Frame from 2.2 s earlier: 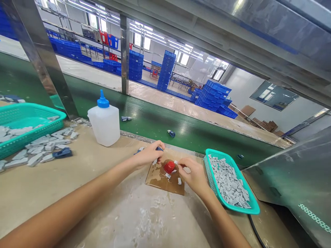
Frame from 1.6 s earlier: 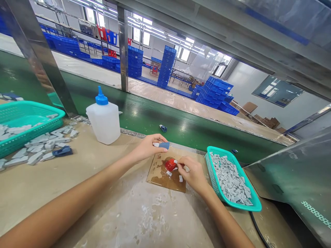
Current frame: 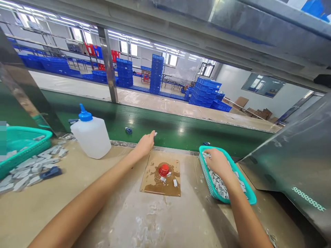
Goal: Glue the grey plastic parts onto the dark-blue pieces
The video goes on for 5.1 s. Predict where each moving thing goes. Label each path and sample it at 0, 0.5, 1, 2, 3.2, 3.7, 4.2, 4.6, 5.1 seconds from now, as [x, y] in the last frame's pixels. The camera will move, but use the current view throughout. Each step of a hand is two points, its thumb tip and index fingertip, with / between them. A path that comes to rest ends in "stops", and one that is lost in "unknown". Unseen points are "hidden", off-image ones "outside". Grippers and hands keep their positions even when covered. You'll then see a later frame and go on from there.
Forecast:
dark-blue piece with grey tip: [155, 134] [136, 134] [136, 134] [136, 134] hidden hidden hidden hidden hidden
dark-blue piece with grey tip: [128, 130] [127, 129] [149, 163] [142, 148] [162, 153] [165, 154] [162, 139] [141, 142] [141, 142]
dark-blue piece with grey tip: [206, 144] [206, 144] [206, 144] [206, 144] [206, 144] [206, 144] [206, 144] [187, 142] [150, 137]
small grey plastic part: hidden [206, 155] [181, 160] [167, 166] [176, 154] [171, 158] hidden hidden hidden
left hand: [153, 141]/[156, 133] [127, 133]/[129, 130] [175, 157]/[177, 157] [153, 151]/[154, 142] [168, 157]/[168, 152] [172, 157]/[172, 151] [160, 144]/[163, 136] [139, 137]/[139, 134] [142, 139]/[140, 139]
right hand: [208, 158]/[200, 155] [208, 158]/[204, 157] [181, 161]/[177, 161] [171, 168]/[166, 171] [179, 158]/[176, 155] [174, 163]/[168, 161] [213, 162]/[204, 159] [211, 162]/[204, 161] [203, 147]/[198, 146]

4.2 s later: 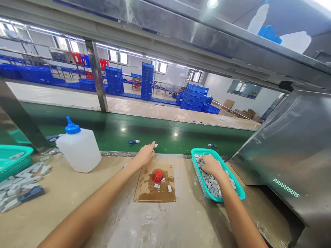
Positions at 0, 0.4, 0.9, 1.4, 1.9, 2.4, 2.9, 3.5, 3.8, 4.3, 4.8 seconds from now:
dark-blue piece with grey tip: [155, 146] [134, 150] [134, 150] [134, 150] [134, 150] [134, 150] hidden hidden hidden hidden hidden
dark-blue piece with grey tip: [134, 142] [134, 143] [134, 145] [164, 174] [155, 164] [143, 154] [148, 154] [159, 159] [162, 161] [155, 149] [146, 141]
small grey plastic part: hidden hidden [193, 153] [183, 159] [169, 167] [162, 173] [162, 171] [168, 160] [167, 163] hidden hidden
left hand: [153, 151]/[156, 143] [132, 145]/[132, 142] [135, 147]/[133, 147] [174, 172]/[179, 174] [170, 163]/[167, 167] [150, 154]/[149, 150] [156, 153]/[155, 149] [163, 164]/[164, 157] [167, 167]/[168, 159] [158, 152]/[157, 143] [142, 146]/[149, 137]
right hand: [205, 165]/[197, 162] [203, 164]/[197, 165] [194, 151]/[190, 150] [172, 172]/[172, 148] [174, 167]/[168, 171] [167, 175]/[162, 175] [167, 174]/[162, 177] [173, 164]/[168, 162] [172, 165]/[166, 164] [186, 158]/[182, 146] [204, 166]/[198, 166]

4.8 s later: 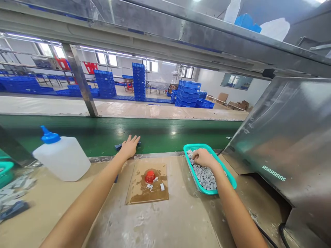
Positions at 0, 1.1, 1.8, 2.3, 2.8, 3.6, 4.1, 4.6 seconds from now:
dark-blue piece with grey tip: [138, 143] [88, 149] [88, 149] hidden hidden hidden hidden hidden
dark-blue piece with grey tip: [119, 146] [138, 162] [135, 156] [138, 158] [145, 163] [126, 149] [122, 148] [118, 147]
small grey plastic part: hidden [159, 164] [152, 172] [152, 169] [152, 164] hidden hidden hidden
left hand: [134, 148]/[140, 139] [158, 163]/[155, 163] [141, 161]/[139, 153] [143, 159]/[146, 154] [151, 167]/[153, 164] [130, 149]/[127, 139] [122, 147]/[124, 140] unknown
right hand: [197, 161]/[191, 162] [160, 165]/[156, 162] [154, 173]/[150, 177] [156, 170]/[151, 174] [156, 166]/[152, 167] [194, 157]/[190, 153] [197, 161]/[192, 161] [195, 160]/[189, 162]

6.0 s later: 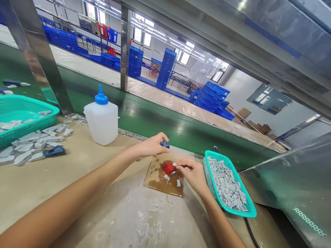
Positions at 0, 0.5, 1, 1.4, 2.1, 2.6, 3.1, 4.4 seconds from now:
dark-blue piece with grey tip: [165, 144] [168, 149] [168, 145] [171, 153] [184, 156] [196, 160] [160, 124] [139, 124]
dark-blue piece with grey tip: [216, 148] [216, 148] [216, 148] [216, 148] [216, 148] [216, 148] [216, 148] [168, 149]
small grey plastic part: [175, 164] [174, 166] [175, 165] [184, 158] [187, 158] hidden hidden hidden
left hand: [170, 151]/[168, 144] [175, 151]/[175, 148] [173, 148]/[172, 147] [175, 158]/[176, 157] [189, 162]/[188, 160] [188, 154]/[188, 153] [159, 128]/[160, 123] [182, 157]/[175, 154]
right hand: [177, 166]/[174, 167] [177, 167]/[173, 168] [180, 167]/[174, 168] [187, 164]/[183, 162] [187, 166]/[185, 161] [192, 164]/[188, 165] [218, 165]/[211, 159] [203, 163]/[198, 162]

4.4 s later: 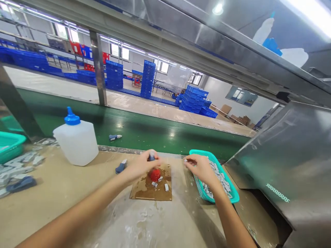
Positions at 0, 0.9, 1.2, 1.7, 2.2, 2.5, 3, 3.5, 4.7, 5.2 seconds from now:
dark-blue piece with grey tip: [152, 156] [146, 153] [142, 153] [148, 155] [155, 160] [153, 158] [150, 154] [153, 156] [156, 161] [157, 164]
small grey plastic part: [186, 161] [159, 167] [159, 170] [158, 170] [161, 165] [162, 166] [164, 166] [164, 158] [160, 162] hidden
left hand: [162, 160]/[156, 159] [152, 163]/[151, 158] [146, 156]/[147, 149] [153, 160]/[150, 152] [157, 166]/[159, 160] [156, 162]/[157, 157] [154, 158]/[155, 154] [155, 161]/[156, 156] [158, 164]/[160, 162] [160, 167]/[163, 163]
right hand: [186, 162]/[182, 163] [163, 169]/[159, 173] [163, 172]/[158, 175] [163, 171]/[158, 175] [167, 165]/[163, 167] [169, 164]/[165, 164] [167, 168]/[165, 169] [167, 160]/[165, 164] [161, 166]/[158, 163] [161, 164]/[163, 162]

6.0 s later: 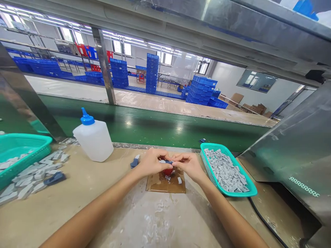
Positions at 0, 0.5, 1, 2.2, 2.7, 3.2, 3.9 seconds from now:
dark-blue piece with grey tip: [167, 162] [173, 148] [171, 149] [113, 135] [113, 135] [113, 135] hidden
dark-blue piece with grey tip: [203, 141] [203, 141] [203, 141] [173, 135] [163, 166] [159, 165] [154, 155]
small grey plastic part: hidden hidden hidden [209, 149] [194, 157] [171, 169] [170, 165]
left hand: [171, 165]/[169, 164] [178, 149]/[179, 150] [174, 148]/[174, 147] [172, 136]/[175, 131] [177, 166]/[176, 165] [174, 172]/[174, 168] [160, 157]/[160, 152]
right hand: [172, 163]/[173, 162] [178, 158]/[174, 160] [175, 156]/[174, 148] [208, 149]/[207, 149] [179, 166]/[173, 173] [177, 169]/[173, 173] [175, 167]/[171, 170]

